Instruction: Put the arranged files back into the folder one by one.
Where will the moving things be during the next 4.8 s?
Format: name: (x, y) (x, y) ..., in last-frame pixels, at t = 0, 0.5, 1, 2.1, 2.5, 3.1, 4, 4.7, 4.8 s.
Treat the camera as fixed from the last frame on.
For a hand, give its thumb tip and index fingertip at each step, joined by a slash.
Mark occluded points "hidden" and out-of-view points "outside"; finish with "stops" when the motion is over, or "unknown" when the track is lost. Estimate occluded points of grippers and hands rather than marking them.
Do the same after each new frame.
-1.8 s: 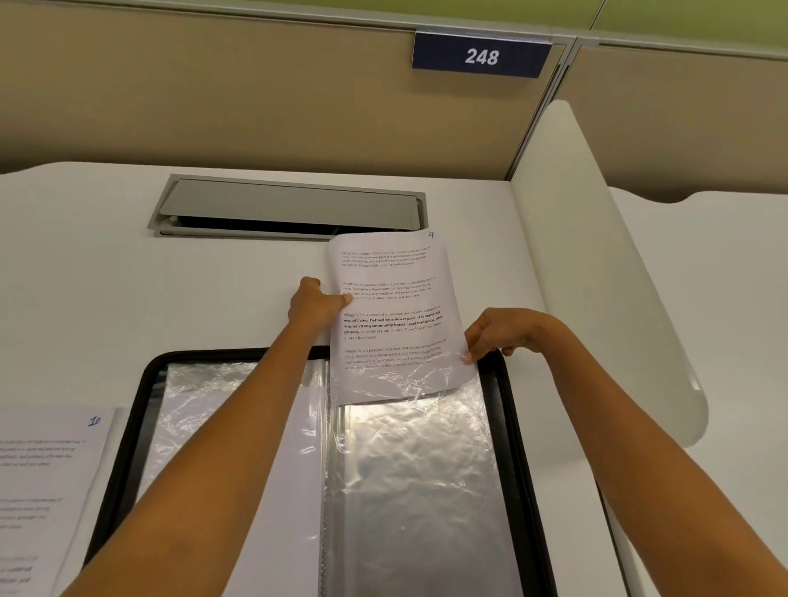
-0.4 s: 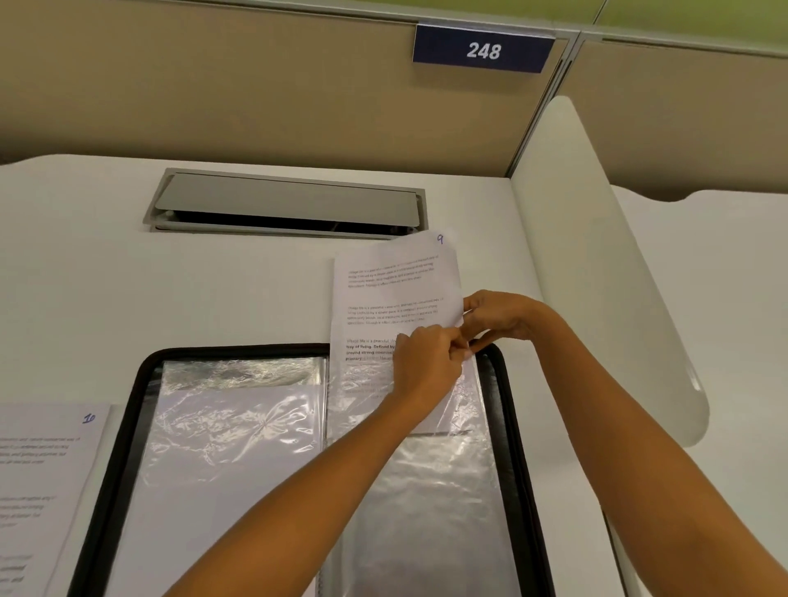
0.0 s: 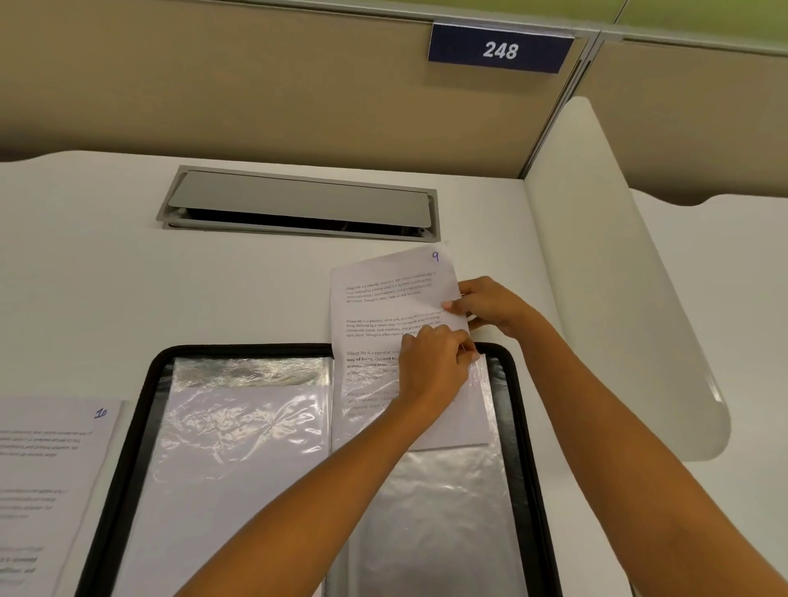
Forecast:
printed sheet numbered 9: (404, 345) (410, 384) (413, 433) (419, 502) (421, 505) (422, 512) (232, 536) (241, 519) (241, 519)
printed sheet numbered 10: (31, 505) (31, 505) (31, 505) (31, 505) (31, 505) (31, 505) (31, 505) (68, 511) (77, 510)
left hand: (474, 344)/(470, 344) (474, 343)/(470, 340) (432, 322)/(425, 304) (437, 361)/(425, 369) (431, 368)/(421, 374) (406, 358)/(406, 345) (127, 375)/(174, 403) (20, 451)/outside (18, 456)/outside
right hand: (444, 305)/(441, 300) (444, 304)/(443, 306) (462, 341)/(453, 327) (470, 354)/(470, 355) (473, 353)/(473, 354) (458, 369)/(467, 378) (181, 373)/(195, 380) (77, 433)/(108, 384) (67, 439)/(99, 379)

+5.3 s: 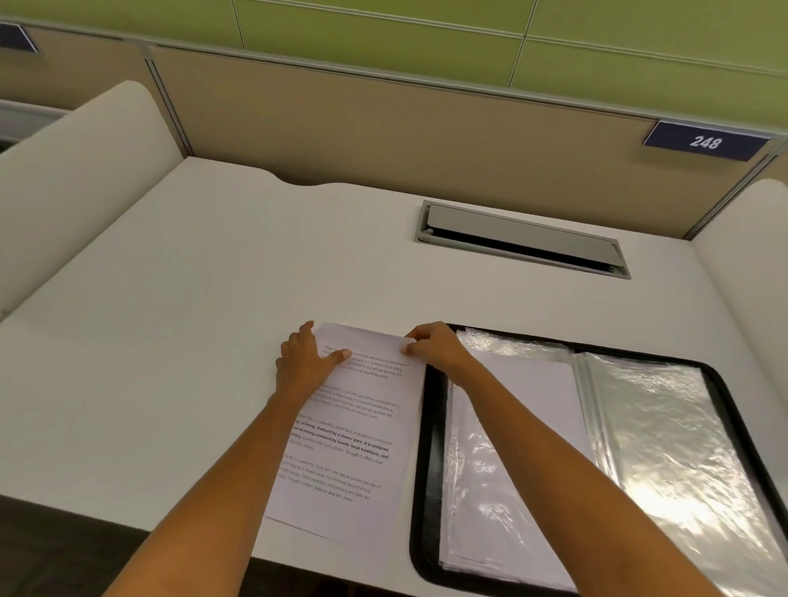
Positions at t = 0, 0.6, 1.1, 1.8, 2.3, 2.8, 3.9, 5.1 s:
printed sheet numbered 10: (347, 428) (490, 329) (681, 297) (661, 275) (617, 294) (581, 311) (585, 329) (580, 342)
left hand: (350, 353)/(308, 325) (463, 268)/(456, 272) (607, 329)/(603, 321) (626, 359)/(625, 357) (630, 364)/(623, 362) (638, 358)/(631, 354) (706, 359)/(699, 358) (688, 353)/(679, 355)
right hand: (403, 352)/(401, 349) (542, 319)/(534, 309) (746, 310)/(743, 304) (723, 291)/(714, 285) (687, 292)/(679, 290) (650, 318)/(636, 312) (680, 360)/(686, 361) (667, 346)/(674, 347)

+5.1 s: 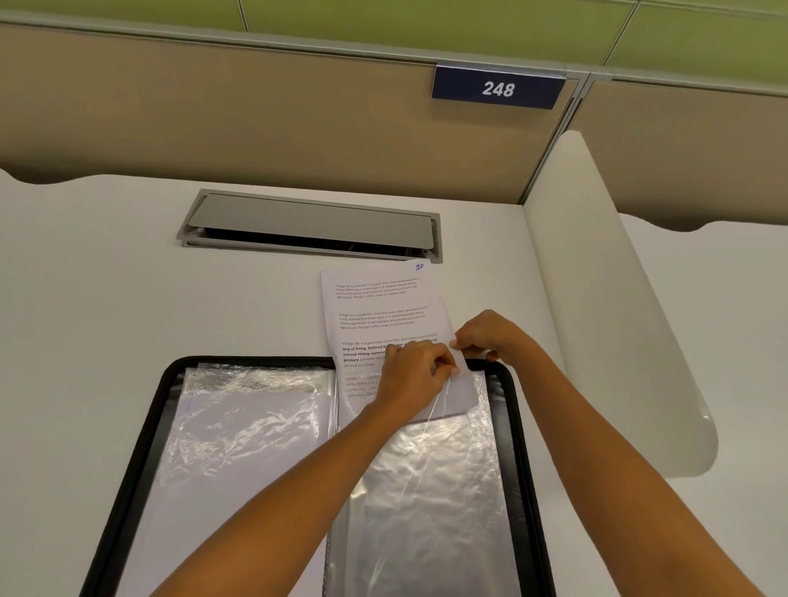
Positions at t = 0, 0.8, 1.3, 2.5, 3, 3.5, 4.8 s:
printed sheet numbered 10: (390, 342) (405, 359) (417, 372) (398, 380) (402, 387) (404, 385) (415, 455)
left hand: (456, 361)/(451, 362) (357, 318)/(351, 314) (359, 331)/(355, 324) (467, 426)/(452, 406) (479, 447)/(490, 435) (499, 457)/(519, 444) (408, 327)/(409, 305)
right hand: (451, 349)/(459, 348) (470, 364)/(466, 360) (479, 357)/(480, 355) (456, 342)/(455, 342) (456, 353)/(457, 344) (459, 353)/(460, 347) (467, 380)/(467, 376)

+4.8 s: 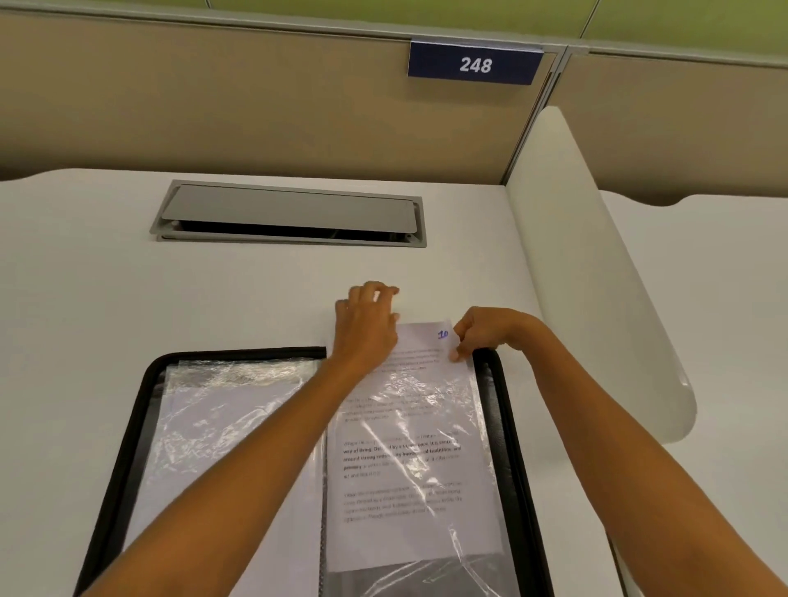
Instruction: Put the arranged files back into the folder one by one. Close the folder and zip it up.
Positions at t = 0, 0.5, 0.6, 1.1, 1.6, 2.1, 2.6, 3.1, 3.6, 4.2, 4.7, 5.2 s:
printed sheet numbered 9: (228, 499) (228, 499) (228, 499) (228, 499) (228, 499) (228, 499) (228, 499) (228, 499) (228, 499) (225, 501) (204, 455) hidden
printed sheet numbered 10: (406, 438) (408, 474) (409, 489) (411, 507) (412, 512) stops
black zippered portfolio folder: (324, 487) (324, 487) (324, 487) (324, 487) (324, 487) (324, 487) (324, 487) (324, 487) (324, 487) (293, 533) (212, 518) (318, 498)
left hand: (393, 312)/(394, 290) (409, 343)/(401, 346) (412, 376)/(403, 366) (408, 366)/(407, 367) (415, 381)/(411, 380) (389, 371)/(396, 357) (295, 398)/(302, 374) (216, 429)/(207, 405) (154, 452)/(107, 440) (77, 426)/(107, 412) (77, 412)/(92, 349) (332, 395)/(347, 362)
right hand: (455, 361)/(455, 358) (439, 349)/(433, 348) (438, 358)/(434, 359) (442, 373)/(438, 373) (446, 369)/(444, 370) (452, 369)/(449, 369) (454, 391)/(459, 365) (421, 438)/(433, 403) (309, 479)/(336, 436) (240, 482)/(281, 445) (195, 440)/(233, 405) (370, 377)/(349, 393)

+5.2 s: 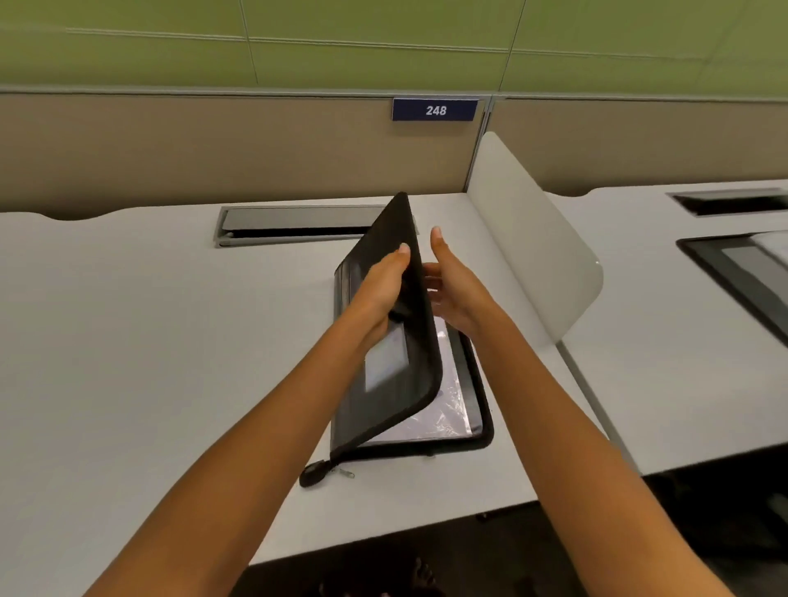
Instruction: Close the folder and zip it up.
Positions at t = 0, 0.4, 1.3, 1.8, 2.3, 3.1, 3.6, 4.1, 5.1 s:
black zippered portfolio folder: (396, 345) (415, 351) (379, 342) (375, 346) (373, 347) (375, 344) (379, 340) (377, 342) (379, 350)
left hand: (410, 250)/(406, 253) (379, 377)/(380, 349) (320, 407)/(311, 390) (308, 461)/(314, 452) (296, 459)/(300, 457) (436, 389)/(440, 373) (461, 362)/(453, 364) (459, 354)/(452, 362) (397, 268)/(389, 257)
right hand: (428, 239)/(410, 269) (460, 327)/(460, 328) (389, 378)/(400, 367) (322, 471)/(335, 468) (369, 451)/(372, 456) (461, 427)/(461, 424) (468, 415)/(469, 415) (453, 336)/(454, 338) (431, 278)/(434, 279)

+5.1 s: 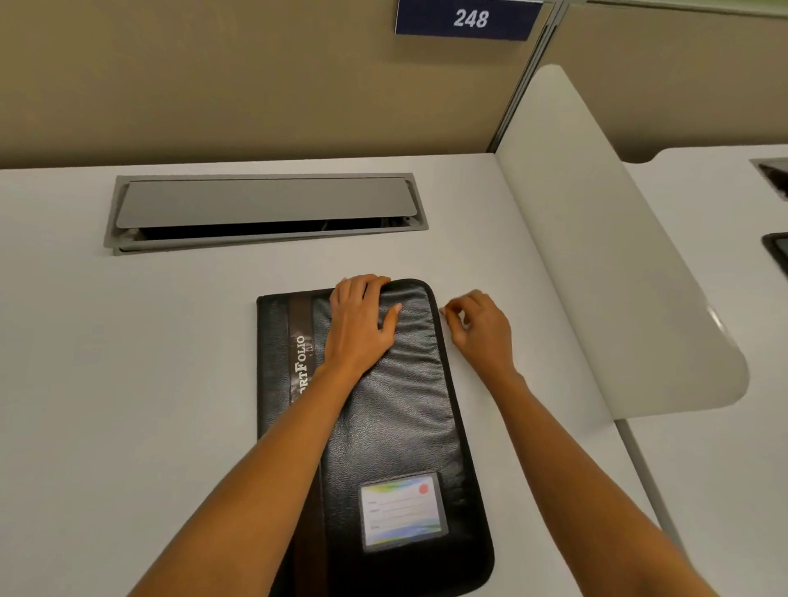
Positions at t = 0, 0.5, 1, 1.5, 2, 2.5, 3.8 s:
black zippered portfolio folder: (369, 431) (367, 424) (371, 424) (364, 426) (363, 438) (376, 439) (485, 378)
left hand: (397, 304)/(385, 282) (395, 307)/(381, 285) (320, 341)/(243, 324) (313, 350)/(244, 327) (301, 386)/(245, 365) (308, 413)/(272, 409) (427, 361)/(380, 322)
right hand: (446, 314)/(450, 315) (402, 276)/(402, 276) (403, 274)/(406, 272) (272, 282)/(277, 281) (402, 347)/(407, 329) (453, 399)/(462, 389) (535, 339)/(551, 319)

